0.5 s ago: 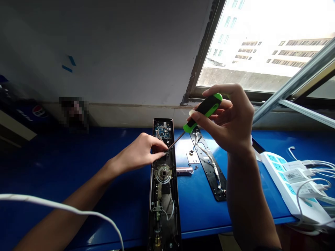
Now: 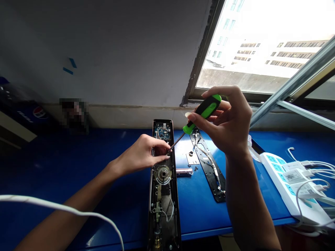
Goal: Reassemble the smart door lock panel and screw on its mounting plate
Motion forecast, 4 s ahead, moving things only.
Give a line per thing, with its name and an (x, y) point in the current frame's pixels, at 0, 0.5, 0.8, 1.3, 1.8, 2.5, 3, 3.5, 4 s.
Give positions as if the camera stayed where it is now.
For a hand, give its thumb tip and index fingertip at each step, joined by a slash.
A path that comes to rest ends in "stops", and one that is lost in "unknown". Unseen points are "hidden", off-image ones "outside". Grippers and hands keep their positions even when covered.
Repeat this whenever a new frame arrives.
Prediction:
green and black screwdriver: (199, 117) (201, 117) (200, 117) (205, 112) (207, 111) (179, 130) (178, 132) (178, 134) (173, 135)
left hand: (169, 158)/(172, 153) (170, 159)/(174, 154) (170, 160)/(175, 155) (171, 154)/(174, 147) (171, 158)/(176, 141) (163, 151)/(167, 147) (163, 152)/(167, 147) (164, 153)/(167, 149) (159, 149)/(154, 145)
right hand: (188, 119)/(205, 100) (189, 110)/(205, 98) (188, 111)/(202, 98) (196, 105)/(211, 90) (201, 107)/(212, 85) (176, 134)/(174, 114) (175, 137)/(171, 118) (169, 143)/(168, 123) (178, 134)/(166, 119)

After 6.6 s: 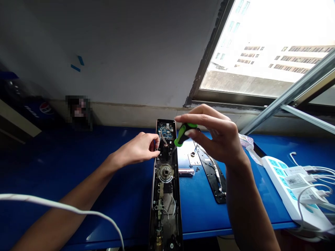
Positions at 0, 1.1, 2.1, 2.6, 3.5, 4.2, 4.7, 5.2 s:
green and black screwdriver: (183, 136) (186, 136) (182, 135) (180, 137) (184, 137) (190, 132) (206, 127) (220, 129)
left hand: (160, 153)/(156, 151) (159, 154)/(157, 152) (158, 153)/(156, 152) (157, 152)/(155, 151) (156, 152)/(156, 151) (157, 151)/(156, 151) (163, 144)/(156, 151) (182, 169)/(175, 148)
right hand: (184, 136)/(177, 120) (181, 139)/(179, 122) (178, 142)/(174, 126) (180, 144)/(176, 130) (179, 144)/(178, 129) (182, 140)/(180, 120) (189, 135)/(191, 121) (196, 132)/(198, 118)

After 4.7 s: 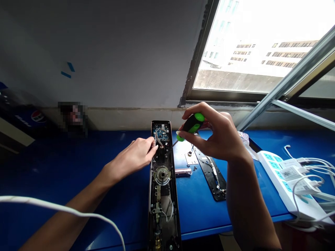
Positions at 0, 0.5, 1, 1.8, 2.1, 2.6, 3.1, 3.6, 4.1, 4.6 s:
green and black screwdriver: (188, 128) (203, 128) (191, 132) (181, 147) (182, 161) (177, 164) (179, 169) stops
open smart door lock panel: (163, 183) (162, 182) (153, 172) (158, 164) stops
left hand: (158, 145)/(152, 153) (178, 169)/(170, 149) (169, 156)/(162, 141) (167, 144)/(163, 133) (168, 145)/(164, 135) (173, 147)/(166, 136) (173, 154)/(175, 156) (182, 159)/(180, 164) (185, 167)/(182, 171) (171, 148)/(174, 146)
right hand: (180, 135)/(182, 121) (188, 132)/(189, 118) (180, 136)/(181, 125) (183, 148)/(179, 146) (180, 160)/(176, 153) (175, 162)/(173, 156) (188, 145)/(188, 147) (190, 153)/(189, 147) unknown

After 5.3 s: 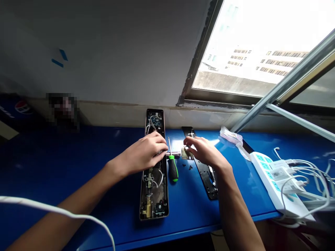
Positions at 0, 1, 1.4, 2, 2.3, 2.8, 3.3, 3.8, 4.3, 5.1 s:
green and black screwdriver: (173, 166) (182, 150) (223, 140) (218, 144) (216, 144) (226, 136) (186, 139) (166, 144) (147, 149) (112, 159)
left hand: (166, 153)/(168, 154) (176, 156)/(179, 157) (184, 165)/(181, 170) (184, 166)/(180, 170) (183, 166)/(180, 168) (175, 167)/(173, 167) (157, 168)/(159, 167) (153, 166)/(154, 165) (154, 172)/(154, 161) (140, 159)/(148, 155)
right hand: (187, 148)/(182, 146) (183, 152)/(185, 149) (212, 135)/(219, 129) (203, 140)/(208, 135) (201, 140)/(206, 135) (201, 129)/(215, 120) (182, 128)/(199, 126) (168, 153)/(183, 119) (156, 156)/(158, 129) (154, 149)/(137, 135)

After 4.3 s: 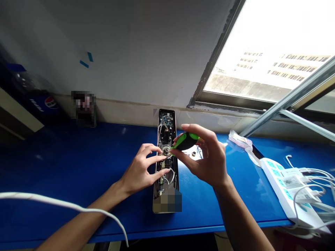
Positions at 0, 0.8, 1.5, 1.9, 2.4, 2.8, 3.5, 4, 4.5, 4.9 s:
green and black screwdriver: (183, 143) (168, 145) (168, 148) (167, 149) (170, 146) (165, 148) (214, 138) (209, 141) (223, 139) (219, 138)
left hand: (167, 169)/(167, 159) (154, 156)/(161, 152) (156, 156)/(160, 153) (156, 156)/(161, 154) (156, 157)/(160, 155) (156, 157)/(160, 156) (185, 164)/(190, 162) (192, 167)/(193, 168) (181, 168)/(184, 161) (174, 163)/(176, 161)
right hand: (174, 153)/(182, 127) (176, 146)/(165, 131) (175, 147)/(164, 132) (171, 149)/(163, 133) (163, 151)/(162, 133) (159, 153)/(154, 139) (205, 141)/(217, 122) (203, 144)/(209, 128) (212, 141)/(230, 122) (207, 139)/(232, 122)

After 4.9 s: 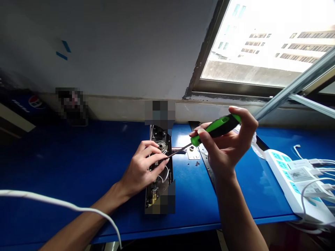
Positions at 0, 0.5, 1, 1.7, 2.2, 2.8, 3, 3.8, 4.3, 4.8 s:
green and black screwdriver: (212, 131) (203, 138) (188, 140) (182, 143) (184, 140) (182, 143) (179, 143) (203, 135) (193, 140) (202, 132)
left hand: (166, 160)/(168, 159) (165, 164)/(167, 164) (166, 164)/(165, 154) (165, 163)/(165, 155) (164, 163)/(165, 155) (164, 162)/(166, 155) (164, 161)/(166, 156) (168, 165)/(172, 153) (175, 173)/(180, 161) (171, 168)/(172, 160)
right hand: (199, 134)/(227, 112) (185, 145)/(214, 118) (175, 147)/(190, 124) (180, 145)/(183, 126) (195, 138)/(187, 120) (183, 144)/(181, 126) (179, 145)/(178, 125) (190, 141)/(205, 115) (189, 144)/(185, 128) (189, 135)/(206, 107)

